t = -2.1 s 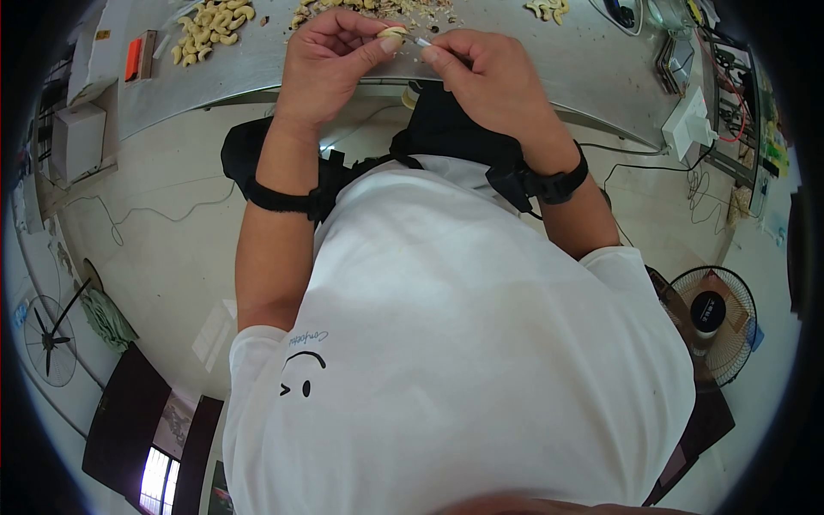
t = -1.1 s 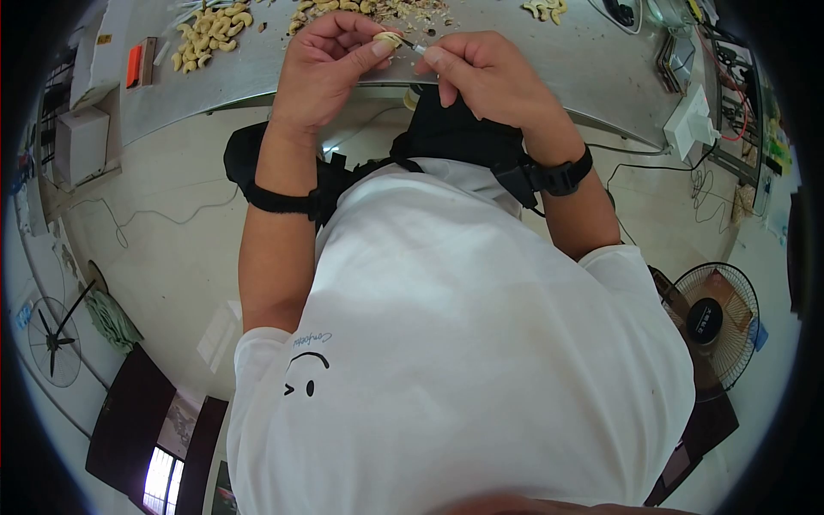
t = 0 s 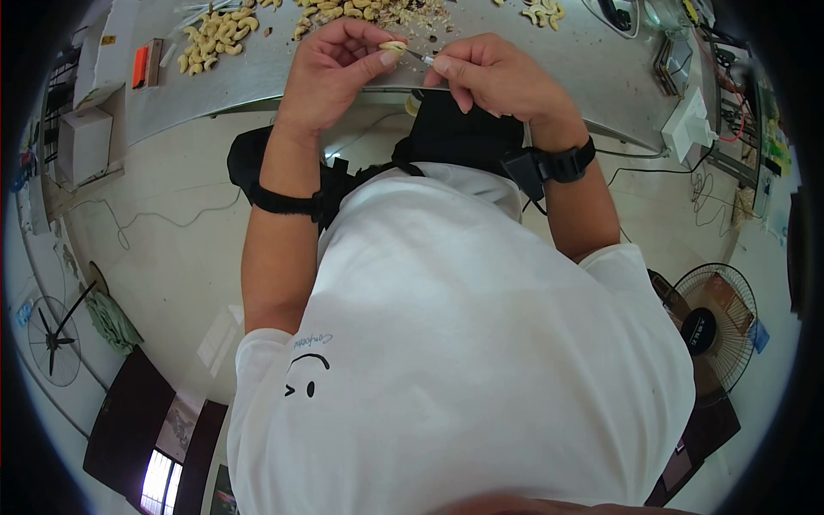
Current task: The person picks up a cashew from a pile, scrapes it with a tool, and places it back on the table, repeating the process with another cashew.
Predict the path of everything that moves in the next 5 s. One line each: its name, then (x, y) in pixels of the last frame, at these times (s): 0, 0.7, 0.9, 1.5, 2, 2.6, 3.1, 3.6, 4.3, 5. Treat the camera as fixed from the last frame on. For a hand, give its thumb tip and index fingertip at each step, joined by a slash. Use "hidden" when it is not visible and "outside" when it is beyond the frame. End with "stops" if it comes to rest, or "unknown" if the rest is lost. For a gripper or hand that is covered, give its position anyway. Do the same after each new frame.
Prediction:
small metal scraping knife: (427, 59) (468, 30) (468, 25) (515, 3) (484, 9) (475, 36) (476, 38) (475, 41) (431, 32) (420, 53)
pale cashew nut: (393, 46) (430, 35) (429, 37) (470, 9) (431, 30) hidden hidden hidden hidden hidden
pale cashew nut: hidden hidden hidden hidden hidden hidden hidden outside (372, 16) (386, 41)
left hand: (391, 54)/(388, 40) (420, 47)/(421, 23) (424, 52)/(424, 21) (373, 45)/(399, 27) (419, 42)/(432, 17) (194, 26)/(187, 26) outside outside (356, 25)/outside (399, 67)/(395, 22)
right hand: (434, 66)/(431, 88) (437, 43)/(431, 35) (442, 39)/(427, 39) (476, 12)/(474, 8) (442, 25)/(443, 22) (441, 52)/(437, 49) (449, 57)/(443, 54) (447, 56)/(442, 58) (435, 42)/(438, 64) (434, 63)/(447, 79)

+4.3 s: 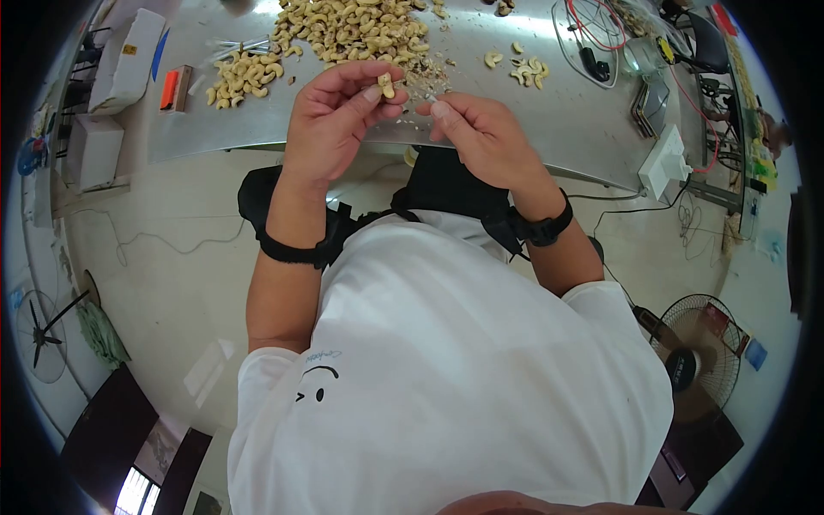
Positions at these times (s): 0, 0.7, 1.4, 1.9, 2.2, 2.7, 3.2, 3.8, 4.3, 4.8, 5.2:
small metal scraping knife: (433, 100) (423, 118) (422, 118) (423, 117) (423, 118) (434, 117) (438, 115) (422, 114) stops
pale cashew nut: (386, 85) (396, 107) (394, 106) (395, 107) (398, 108) (397, 102) stops
left hand: (373, 92)/(384, 63) (405, 130)/(405, 91) (400, 124)/(400, 91) (401, 125)/(402, 91) (406, 125)/(405, 95) (399, 119)/(397, 90) (396, 115)/(400, 81) (400, 116)/(395, 81) (406, 118)/(402, 87) stops
right hand: (435, 111)/(437, 127) (433, 127)/(444, 140) (431, 129)/(439, 136) (432, 127)/(445, 140) (432, 125)/(444, 138) (442, 133)/(451, 140) (449, 133)/(456, 138) (431, 123)/(435, 132) (432, 122)/(448, 138) (430, 123)/(445, 133) (431, 124)/(434, 124)

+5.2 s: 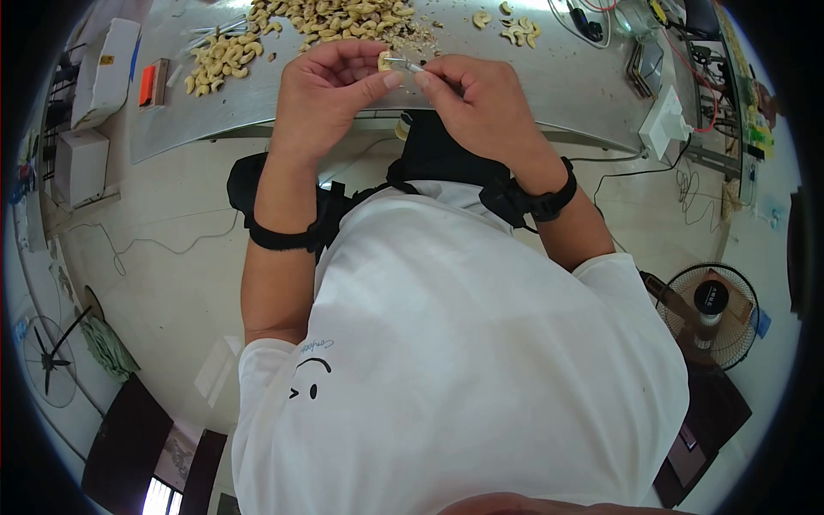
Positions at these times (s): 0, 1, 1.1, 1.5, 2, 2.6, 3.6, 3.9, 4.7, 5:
pale cashew nut: (384, 61) (388, 66) (387, 67) (390, 69) (388, 69) (388, 71) (384, 68) (386, 73) (386, 75) (375, 77)
left hand: (393, 75)/(386, 49) (397, 80)/(389, 54) (397, 83)/(389, 56) (399, 86)/(391, 56) (395, 83)/(388, 59) (395, 87)/(388, 57) (389, 83)/(383, 55) (391, 86)/(385, 64) (388, 88)/(387, 67) (391, 90)/(382, 61)
right hand: (424, 80)/(427, 81) (426, 91)/(435, 95) (426, 90)/(436, 96) (429, 91)/(445, 103) (429, 83)/(436, 87) (427, 93)/(439, 105) (422, 91)/(426, 89) (422, 82)/(430, 80) (424, 79)/(432, 82) (422, 85)/(424, 86)

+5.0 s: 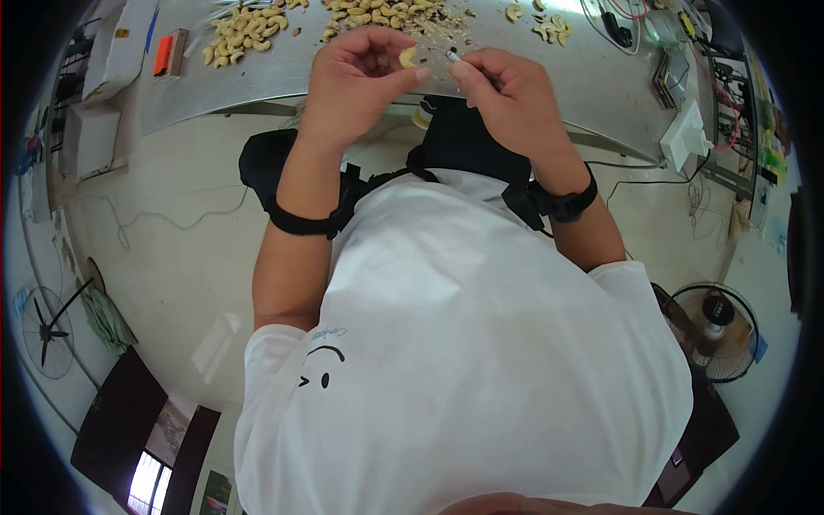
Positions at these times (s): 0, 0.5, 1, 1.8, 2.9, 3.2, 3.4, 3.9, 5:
small metal scraping knife: (455, 57) (437, 63) (434, 67) (443, 73) (446, 62) (445, 69) (441, 73) (440, 79) (437, 80)
left hand: (423, 73)/(415, 43) (420, 72)/(416, 45) (421, 80)/(411, 51) (430, 73)/(418, 50) (425, 84)/(404, 64) (421, 78)/(413, 52) (421, 75)/(416, 50) (417, 75)/(414, 50) (416, 75)/(403, 59)
right hand: (455, 70)/(456, 72) (442, 75)/(440, 78) (439, 78)/(440, 83) (451, 82)/(454, 90) (452, 75)/(457, 79) (454, 79)/(458, 84) (450, 84)/(454, 93) (448, 86)/(459, 104) (446, 87)/(454, 106)

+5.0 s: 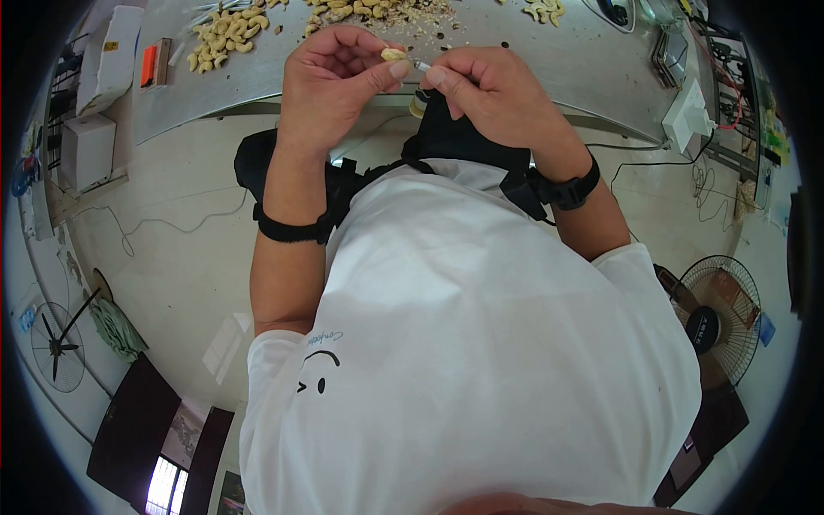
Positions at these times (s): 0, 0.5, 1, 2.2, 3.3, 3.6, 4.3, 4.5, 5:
small metal scraping knife: (422, 67) (427, 67) (426, 64) (426, 62) (466, 33) (478, 39) stops
pale cashew nut: (394, 55) (397, 55) (396, 52) (398, 53) (355, 35) hidden hidden hidden hidden
left hand: (399, 63)/(383, 47) (403, 65)/(387, 47) (403, 62)/(388, 46) (405, 63)/(392, 46) (358, 44)/(348, 35) (256, 22)/(244, 15) outside outside outside
right hand: (432, 73)/(443, 92) (435, 74)/(441, 90) (437, 71)/(448, 86) (436, 72)/(444, 81) (427, 51)/(431, 44) (448, 57)/(449, 52) (457, 58)/(457, 54) stops

